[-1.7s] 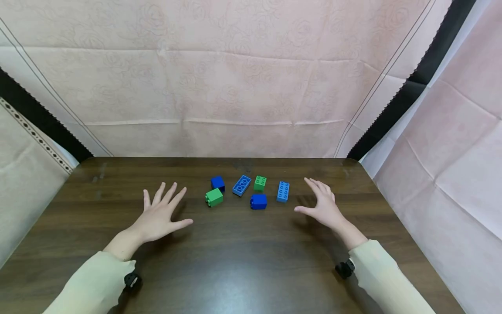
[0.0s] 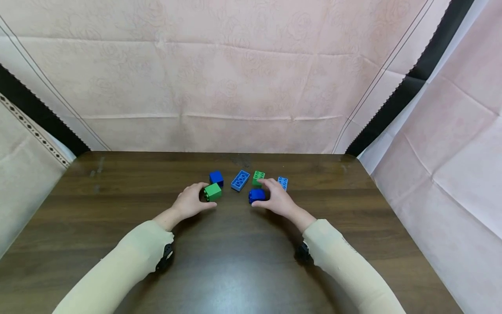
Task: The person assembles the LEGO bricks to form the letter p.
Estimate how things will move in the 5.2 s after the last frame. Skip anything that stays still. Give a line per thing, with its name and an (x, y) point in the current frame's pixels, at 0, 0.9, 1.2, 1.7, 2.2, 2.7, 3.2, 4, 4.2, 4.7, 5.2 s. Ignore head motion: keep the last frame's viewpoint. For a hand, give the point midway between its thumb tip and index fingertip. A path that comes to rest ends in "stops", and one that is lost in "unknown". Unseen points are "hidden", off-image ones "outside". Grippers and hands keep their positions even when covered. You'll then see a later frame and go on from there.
green square LEGO brick: (213, 192) (213, 191) (213, 191) (215, 198) (222, 208) (223, 210) (225, 211) (233, 211) (236, 212) (241, 213) (243, 214)
left hand: (210, 194) (209, 192) (209, 192) (217, 198) (224, 209) (224, 211) (222, 211) (231, 213) (233, 214) (239, 215) (240, 215)

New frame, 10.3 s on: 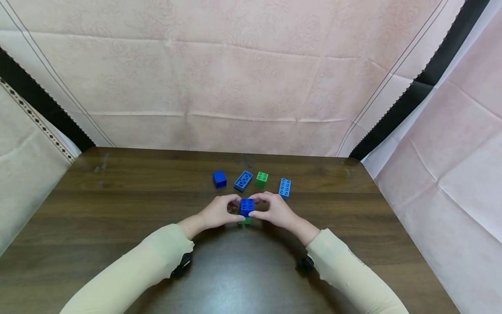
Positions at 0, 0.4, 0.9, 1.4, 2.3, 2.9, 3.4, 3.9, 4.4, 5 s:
light blue long LEGO brick: (285, 188) (285, 188) (285, 188) (285, 188) (284, 194) (281, 197) (280, 195) (278, 195) (272, 192) (264, 194)
right hand: (247, 207) (247, 207) (266, 192) (281, 181) (280, 194) (276, 198) (272, 194) (269, 194) (264, 190) (255, 192)

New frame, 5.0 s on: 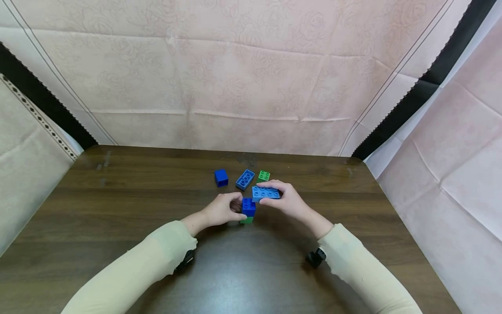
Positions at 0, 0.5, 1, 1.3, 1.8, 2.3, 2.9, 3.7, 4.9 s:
light blue long LEGO brick: (266, 194) (259, 198) stops
right hand: (257, 192) (251, 196) (247, 199) stops

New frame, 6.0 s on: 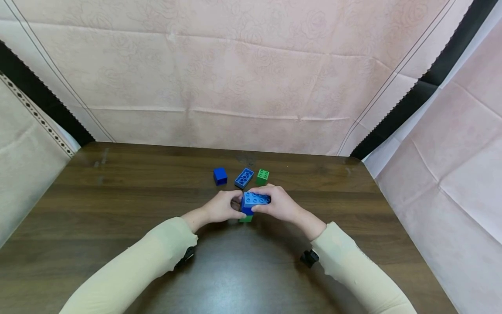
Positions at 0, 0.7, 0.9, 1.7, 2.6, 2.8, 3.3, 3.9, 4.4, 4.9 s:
right hand: (247, 200) (247, 201) (247, 201) (242, 200) (253, 202) (253, 201) (253, 201) (253, 202) (270, 192) (265, 173)

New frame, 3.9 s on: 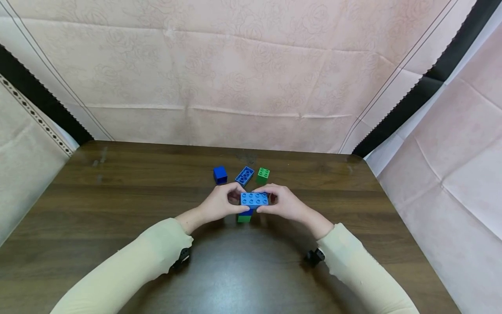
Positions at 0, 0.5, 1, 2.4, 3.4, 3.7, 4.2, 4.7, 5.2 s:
right hand: (253, 202) (271, 191) (265, 172) (262, 177) (265, 177) (266, 178) (266, 176) (263, 176) (256, 179)

